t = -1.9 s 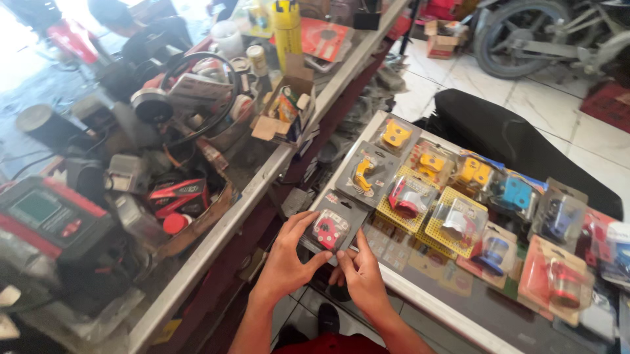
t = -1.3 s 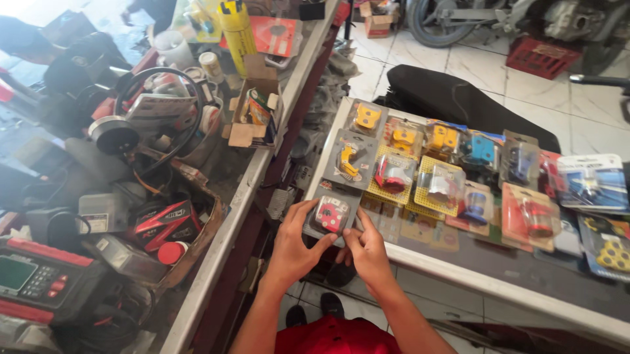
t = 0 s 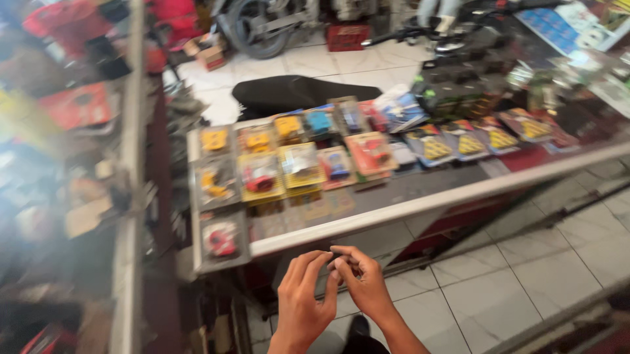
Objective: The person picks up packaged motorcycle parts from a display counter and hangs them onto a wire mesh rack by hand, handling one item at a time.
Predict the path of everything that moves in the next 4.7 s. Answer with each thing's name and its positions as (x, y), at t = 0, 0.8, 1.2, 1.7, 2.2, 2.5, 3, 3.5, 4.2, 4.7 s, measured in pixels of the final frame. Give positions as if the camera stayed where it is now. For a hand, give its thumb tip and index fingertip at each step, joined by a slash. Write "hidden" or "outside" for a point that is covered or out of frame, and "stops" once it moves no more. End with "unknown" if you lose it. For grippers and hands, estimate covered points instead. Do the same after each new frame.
left hand: (333, 273)/(329, 254) (503, 323)/(511, 298) outside/(598, 340) outside outside outside outside outside outside outside
right hand: (337, 262)/(331, 249) (510, 315)/(511, 300) outside outside outside outside outside outside outside outside

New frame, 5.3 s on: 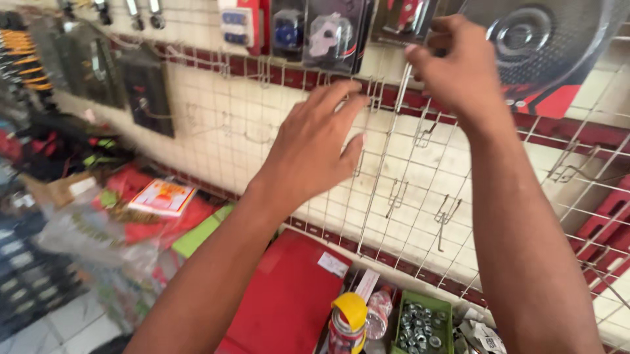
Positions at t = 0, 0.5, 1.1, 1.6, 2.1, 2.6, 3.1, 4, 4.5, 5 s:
dark blister pack with red hook part: (406, 16) outside outside outside outside outside (332, 178) outside hidden hidden
left hand: (358, 138)/(362, 101) (375, 34)/outside outside outside outside outside (329, 204)/(329, 184) outside unknown
right hand: (417, 55)/(435, 31) (388, 26)/(424, 6) (389, 10)/(404, 10) outside outside (403, 11)/outside (336, 212)/(336, 183) outside unknown

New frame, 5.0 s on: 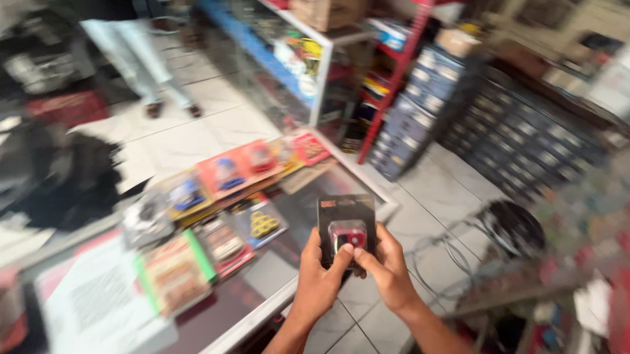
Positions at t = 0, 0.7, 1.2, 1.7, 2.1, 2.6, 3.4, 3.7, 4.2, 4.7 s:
dark blister pack with red hook part: (346, 231) (162, 338) outside outside outside hidden hidden hidden hidden hidden
left hand: (350, 245)/(347, 230) outside outside unknown
right hand: (358, 250)/(354, 233) outside/(129, 335) outside outside unknown

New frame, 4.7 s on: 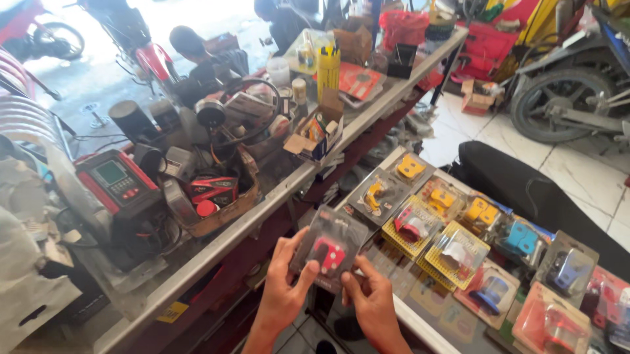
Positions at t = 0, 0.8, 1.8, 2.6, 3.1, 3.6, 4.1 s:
dark blister pack with red hook part: (330, 250) (327, 202) (324, 210) (327, 207) (332, 218) (332, 218) hidden
left hand: (317, 262)/(309, 230) (311, 183)/(305, 159) (311, 195)/(305, 175) (312, 192)/(305, 172) (306, 205)/(292, 177) (342, 285)/(345, 277) outside
right hand: (343, 276)/(339, 261) (332, 204)/(340, 190) (328, 212)/(335, 201) (331, 208)/(337, 197) (347, 232)/(357, 221) (383, 316)/(389, 303) outside

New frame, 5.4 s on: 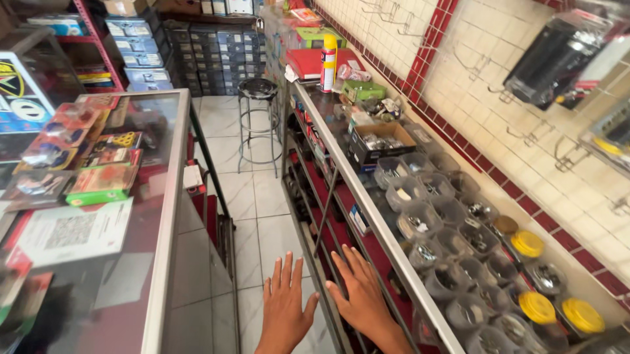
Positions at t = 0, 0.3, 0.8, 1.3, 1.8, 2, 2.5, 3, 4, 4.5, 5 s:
left hand: (317, 295)/(299, 257) (302, 234)/(291, 203) (294, 152)/(292, 131) (295, 92)/(296, 75) (282, 49)/(282, 32) (276, 31)/(276, 14) outside outside outside outside outside
right hand: (330, 284)/(336, 253) (309, 231)/(315, 207) (302, 150)/(307, 135) (304, 96)/(309, 87) (290, 58)/(296, 49) (282, 33)/(287, 23) outside outside outside outside outside

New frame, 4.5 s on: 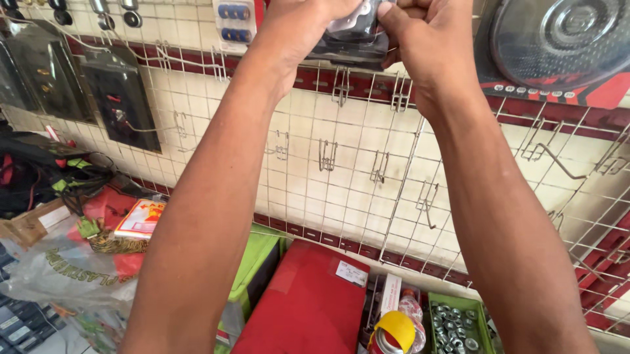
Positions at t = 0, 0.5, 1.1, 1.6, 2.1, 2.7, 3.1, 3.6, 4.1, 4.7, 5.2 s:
black blister pack with silver hook part: (352, 14) (318, 69) (237, 195) (188, 350) outside outside hidden hidden hidden hidden hidden
left hand: outside/(349, 2) (311, 138)/outside (220, 249)/(164, 167) outside/(108, 350) outside outside unknown
right hand: (381, 5)/(381, 10) (337, 75)/(334, 76) (242, 214)/(234, 219) outside outside outside unknown

